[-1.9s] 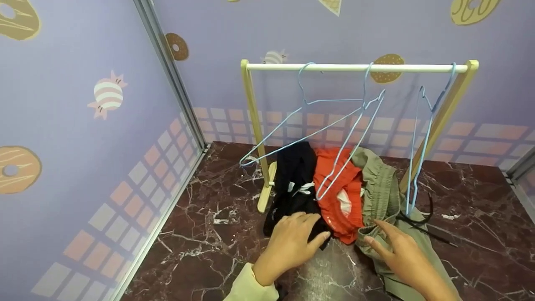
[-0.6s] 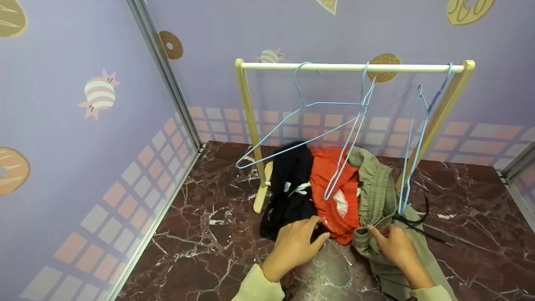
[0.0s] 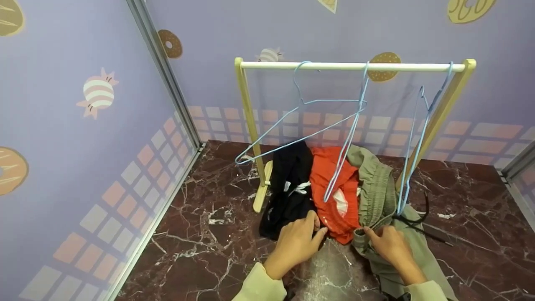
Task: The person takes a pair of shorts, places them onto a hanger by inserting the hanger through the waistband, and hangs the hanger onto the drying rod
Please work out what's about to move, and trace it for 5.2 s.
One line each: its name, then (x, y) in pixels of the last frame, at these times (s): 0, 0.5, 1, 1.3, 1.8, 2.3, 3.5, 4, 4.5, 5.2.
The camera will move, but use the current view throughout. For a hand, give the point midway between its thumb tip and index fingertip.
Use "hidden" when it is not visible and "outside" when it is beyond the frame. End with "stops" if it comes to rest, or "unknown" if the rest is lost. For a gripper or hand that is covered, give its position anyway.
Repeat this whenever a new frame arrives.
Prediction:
left hand: (319, 224) (314, 230) (314, 234) (315, 241) (317, 245) (331, 241) (356, 230) (356, 239) (355, 235) (357, 224)
right hand: (365, 231) (366, 232) (372, 235) (373, 235) (376, 222) (369, 222) (360, 231) (355, 240) (356, 248) (355, 256)

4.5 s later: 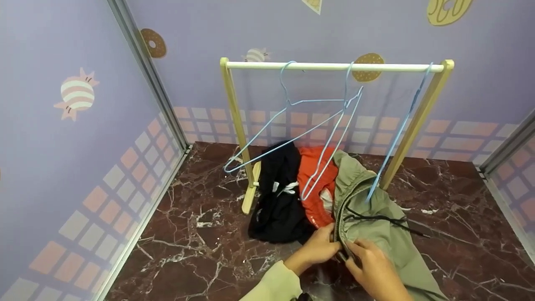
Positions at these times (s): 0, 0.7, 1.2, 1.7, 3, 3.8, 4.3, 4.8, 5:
olive green shorts: (376, 223) (376, 225) (371, 225) (367, 224) (355, 225) (356, 230) (354, 230) (353, 233) (354, 237)
left hand: (343, 233) (344, 222) (333, 211) (316, 206) (296, 208) (297, 217) (300, 218) (303, 221) (310, 227)
right hand: (343, 246) (343, 254) (345, 259) (350, 264) (381, 264) (399, 251) stops

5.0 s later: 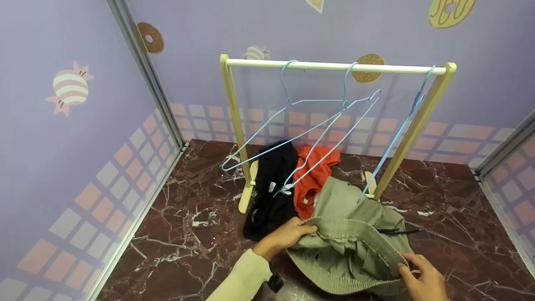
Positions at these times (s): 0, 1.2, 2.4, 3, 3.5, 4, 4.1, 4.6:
right hand: (394, 253) (376, 221) (366, 176) (365, 166) (361, 166) (364, 165) stops

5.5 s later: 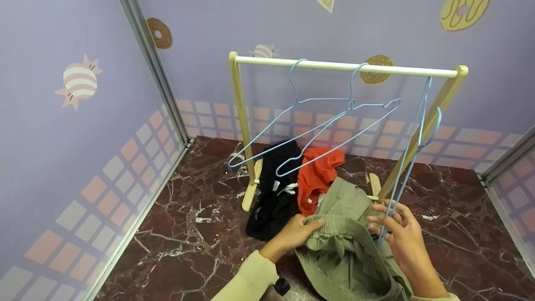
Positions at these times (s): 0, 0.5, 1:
blue wire hanger: (412, 157) (406, 183) (428, 201)
right hand: (379, 202) (382, 228) (394, 248)

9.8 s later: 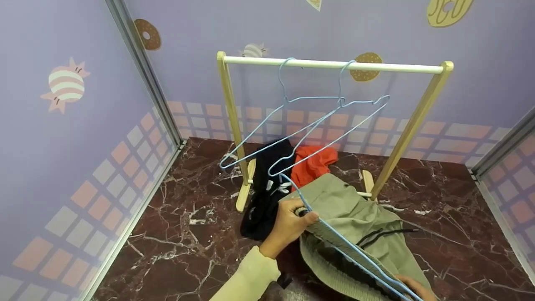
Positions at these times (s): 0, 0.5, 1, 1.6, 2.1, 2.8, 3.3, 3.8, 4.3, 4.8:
olive green shorts: (355, 235) (355, 235) (352, 236) (349, 236) (348, 237) stops
blue wire hanger: (355, 251) (355, 247) (357, 244) (364, 248) (363, 247) (355, 244) (345, 236) (342, 236) stops
left hand: (307, 215) (304, 211) (308, 213) (318, 218) (325, 220) (326, 225) (318, 219) stops

